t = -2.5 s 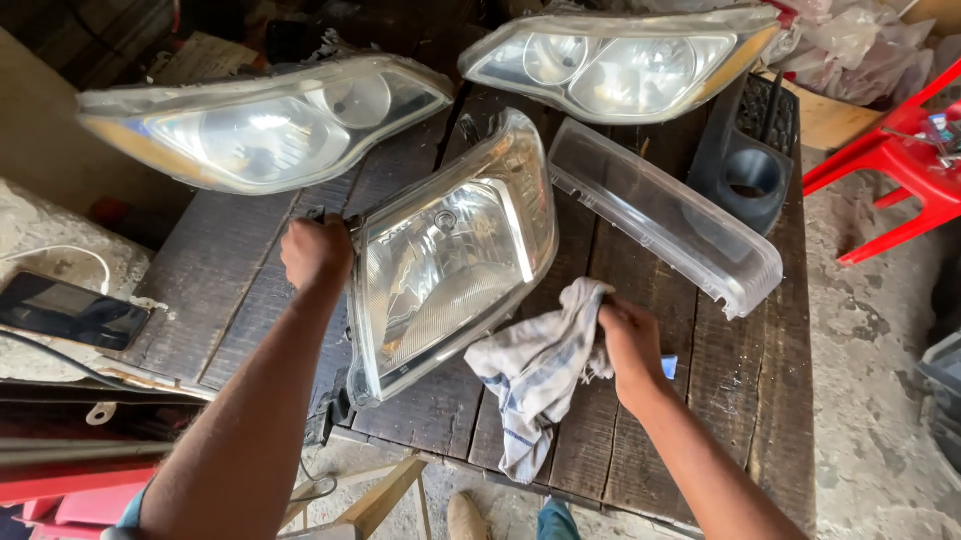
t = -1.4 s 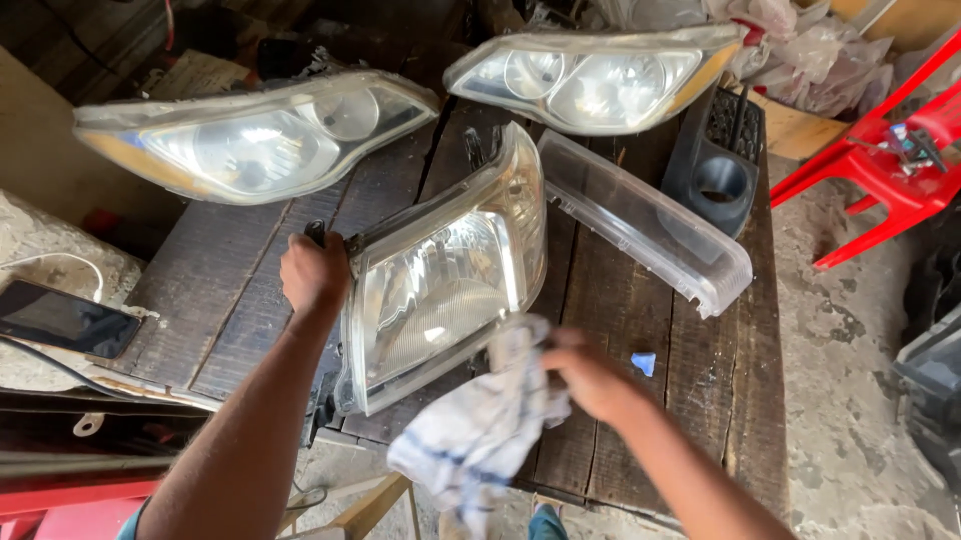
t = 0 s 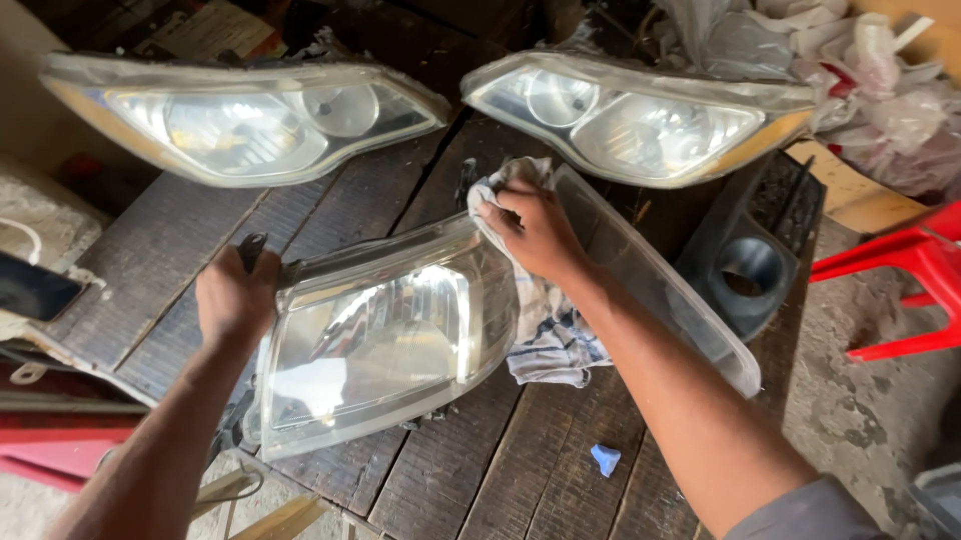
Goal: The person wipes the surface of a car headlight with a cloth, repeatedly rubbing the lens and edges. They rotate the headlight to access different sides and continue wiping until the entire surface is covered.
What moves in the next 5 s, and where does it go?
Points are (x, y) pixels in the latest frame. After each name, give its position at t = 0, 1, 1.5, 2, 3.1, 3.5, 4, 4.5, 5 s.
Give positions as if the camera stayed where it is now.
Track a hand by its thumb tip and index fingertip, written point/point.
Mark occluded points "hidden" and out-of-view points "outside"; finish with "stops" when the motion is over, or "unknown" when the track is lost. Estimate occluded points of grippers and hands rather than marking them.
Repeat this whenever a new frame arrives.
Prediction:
clear angular car headlight: (384, 333) (334, 335) (315, 342) (293, 442) stops
white cloth with blue stripes: (538, 293) (500, 232) (450, 267) (498, 347) (477, 423) (544, 419) (505, 392) (503, 442) (537, 392)
left hand: (270, 257)/(255, 276) (282, 233)/(270, 248) (279, 234)/(265, 249) (333, 265)/(294, 232) (450, 289)/(463, 308) (435, 296)/(430, 301) (456, 301)/(468, 304) (511, 343)/(521, 348) (466, 357)/(459, 376)
right hand: (477, 200)/(503, 226) (388, 240)/(411, 246) (299, 260)/(339, 273) (556, 254)/(535, 242) (521, 375)/(529, 380) (582, 332)/(573, 328) (549, 378)/(566, 352) (599, 359)/(516, 354) (623, 323)/(620, 334)

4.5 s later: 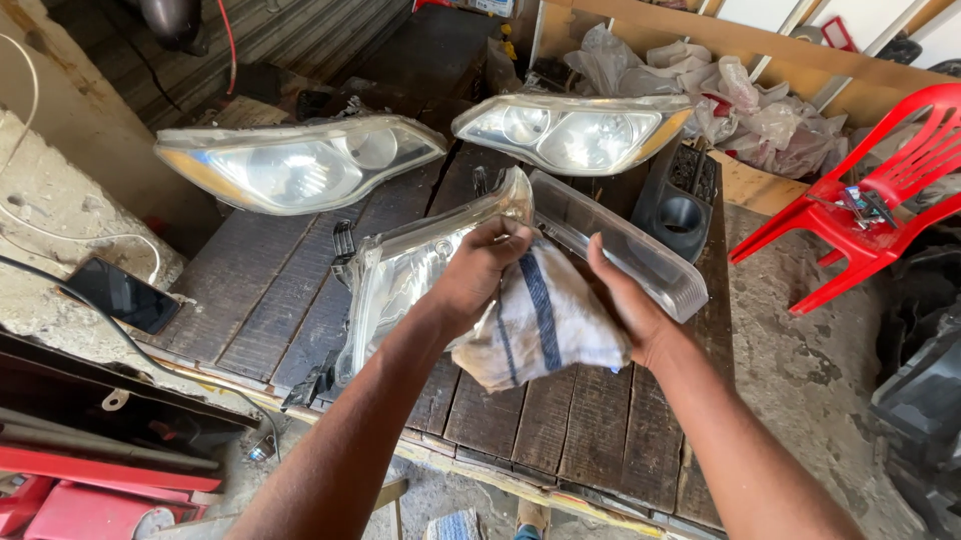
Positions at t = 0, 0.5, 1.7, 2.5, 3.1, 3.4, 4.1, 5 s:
white cloth with blue stripes: (538, 315) (550, 298) (580, 349) (589, 302) (578, 296) (583, 301) (563, 331) (541, 289)
left hand: (532, 238)/(537, 247) (498, 283)/(491, 316) (502, 263)/(486, 289) (581, 289)/(566, 296) (546, 290)/(542, 310) (518, 258)/(533, 275) (524, 278)/(547, 296) (503, 252)/(534, 263)
right hand: (585, 232)/(532, 273) (596, 229)/(596, 239) (592, 272)/(588, 279) (638, 231)/(624, 238) (601, 261)/(595, 259) (579, 277)/(585, 263) (551, 269)/(543, 310) (580, 249)/(574, 285)

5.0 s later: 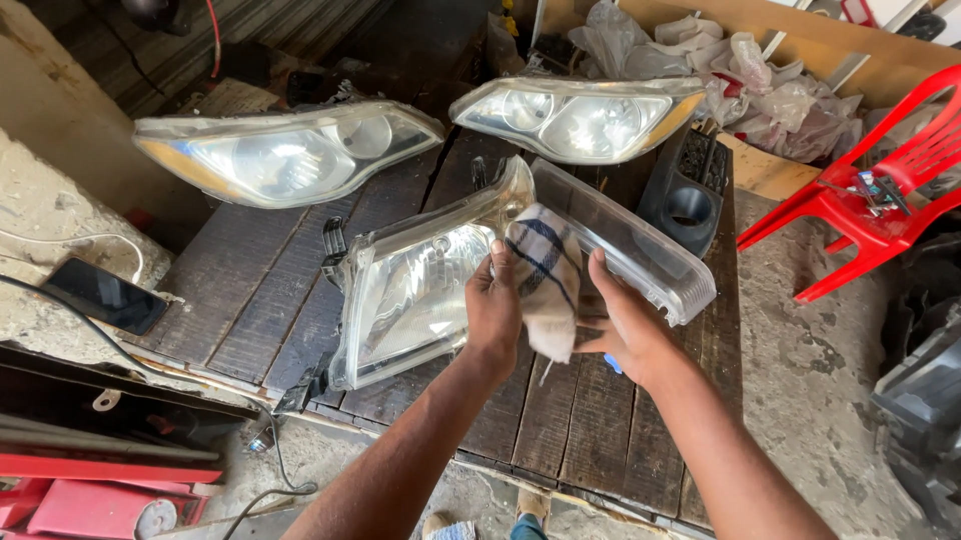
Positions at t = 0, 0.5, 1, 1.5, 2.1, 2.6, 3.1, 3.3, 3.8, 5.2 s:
white cloth with blue stripes: (545, 278) (562, 280) (554, 274) (555, 305) (565, 288) (555, 321) (559, 225) (475, 230) (456, 242) (424, 320)
left hand: (505, 239)/(537, 250) (505, 240)/(530, 265) (520, 244)/(538, 255) (539, 240)/(549, 294) (466, 236)/(493, 271) (520, 273)/(539, 291) (371, 226)/(341, 221) (374, 234)/(341, 226) (373, 237)/(371, 254) (355, 241)/(359, 251)
right hand: (587, 236)/(578, 272) (594, 243)/(586, 244) (578, 259)/(571, 260) (559, 288)/(557, 287) (595, 266)/(581, 265) (553, 300)/(548, 292) (557, 228)/(563, 204) (455, 257)/(453, 224) (452, 281)/(428, 255) (406, 352)/(399, 326)

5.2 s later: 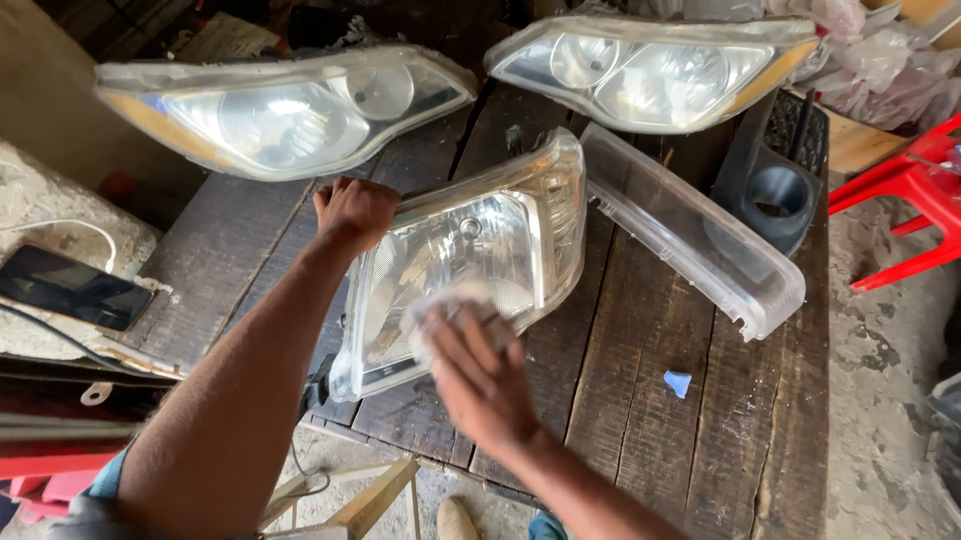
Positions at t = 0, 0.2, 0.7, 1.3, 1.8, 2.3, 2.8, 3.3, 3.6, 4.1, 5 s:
clear angular car headlight: (458, 267) (458, 266) (461, 265) (449, 271) (457, 265) (475, 265) (474, 262) (465, 256) (467, 247) (460, 258) (485, 306)
white cloth with blue stripes: (451, 312) (523, 274) (442, 273) (572, 264) (434, 358) (439, 200) (428, 232) (448, 312) (459, 290) (584, 242) (594, 175)
left hand: (372, 211)/(377, 222) (379, 202)/(388, 219) (376, 200)/(384, 221) (368, 209)/(368, 215) (375, 204)/(377, 217) (385, 197)/(383, 209) (384, 199)/(390, 219) (373, 196)/(376, 220) (376, 189)/(383, 216) (373, 203)/(377, 225) (379, 266)/(378, 271)
right hand: (430, 346)/(423, 321) (479, 313)/(476, 275) (451, 324)/(406, 287) (547, 300)/(548, 261) (444, 354)/(406, 364) (418, 249)/(395, 221) (404, 300)/(379, 250) (449, 333)/(423, 322) (436, 311)/(428, 330) (581, 237)/(583, 213) (588, 144)/(586, 139)

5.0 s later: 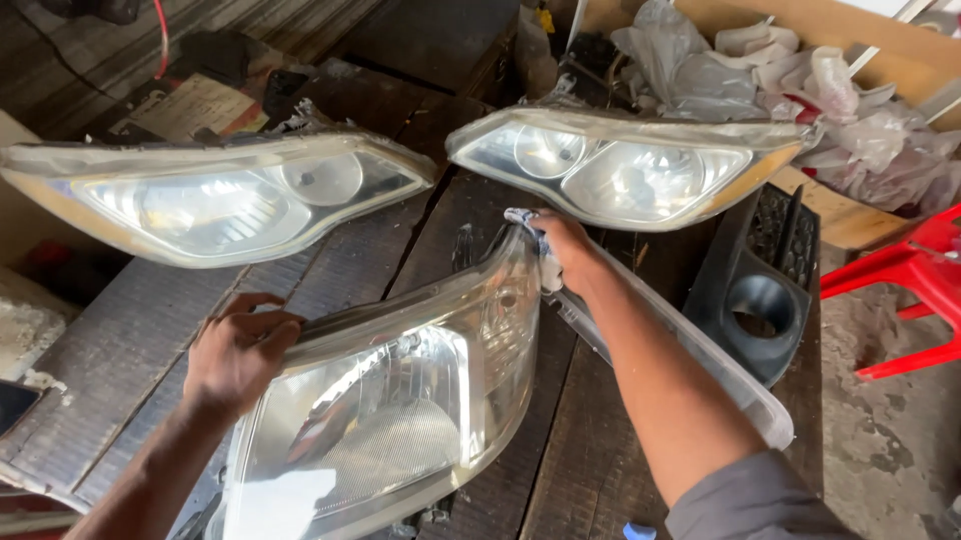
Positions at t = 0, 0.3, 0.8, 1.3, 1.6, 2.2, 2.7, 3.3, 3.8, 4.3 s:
clear angular car headlight: (383, 397) (394, 408) (395, 377) (375, 382) (372, 382) (387, 360) (382, 363) (388, 354) (415, 339) (398, 349)
white cloth with blue stripes: (541, 247) (555, 281) (527, 384) (368, 520) outside (474, 519) (465, 521) (261, 296) (272, 361) (273, 414)
left hand: (303, 334)/(302, 339) (295, 335)/(297, 338) (310, 321)/(318, 318) (293, 309)/(305, 338) (286, 315)/(294, 299) (302, 301)/(277, 306) (298, 296)/(270, 301) (293, 296)/(294, 302) (299, 290)/(303, 310) (268, 298)/(279, 301)
right hand: (532, 218)/(536, 210) (551, 240)/(552, 245) (539, 352)/(533, 345) (392, 487)/(378, 470) (364, 538)/(362, 502) (496, 496)/(489, 477) (481, 495)/(476, 482) (271, 311)/(266, 293) (256, 421)/(254, 427) (237, 468)/(252, 477)

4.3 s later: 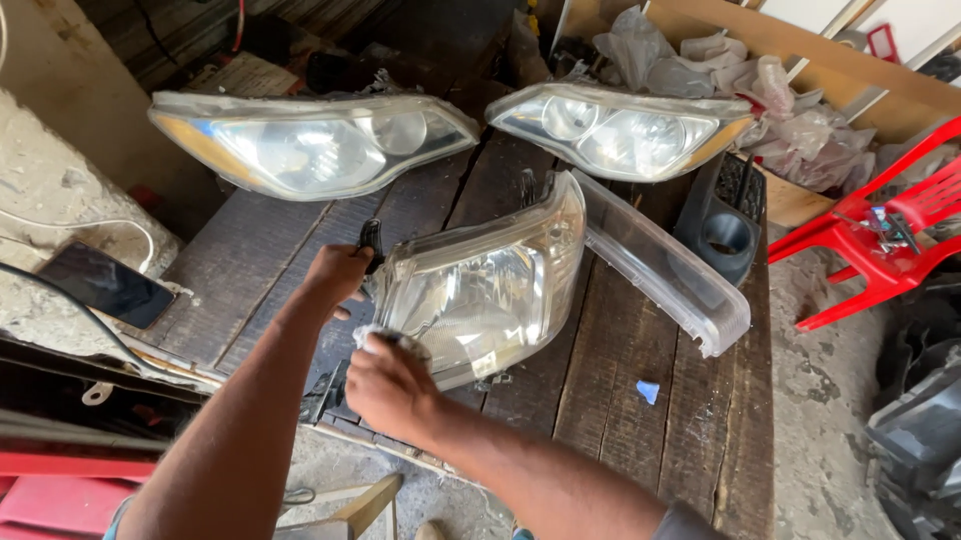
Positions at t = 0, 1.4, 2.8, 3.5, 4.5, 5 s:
clear angular car headlight: (473, 295) (470, 278) (465, 288) (470, 288) (478, 302) (504, 310)
white cloth with blue stripes: (386, 342) (554, 390) (580, 432) (624, 468) (636, 224) (600, 219)
left hand: (370, 249)/(368, 257) (380, 233)/(373, 267) (379, 246)/(364, 281) (387, 248)/(382, 279) (391, 254)/(389, 268) (452, 243)/(441, 260)
right hand: (363, 384)/(372, 393) (547, 365)/(542, 360) (573, 404)/(563, 407) (619, 436)/(609, 434) (656, 190)/(648, 195) (602, 225)/(616, 226)

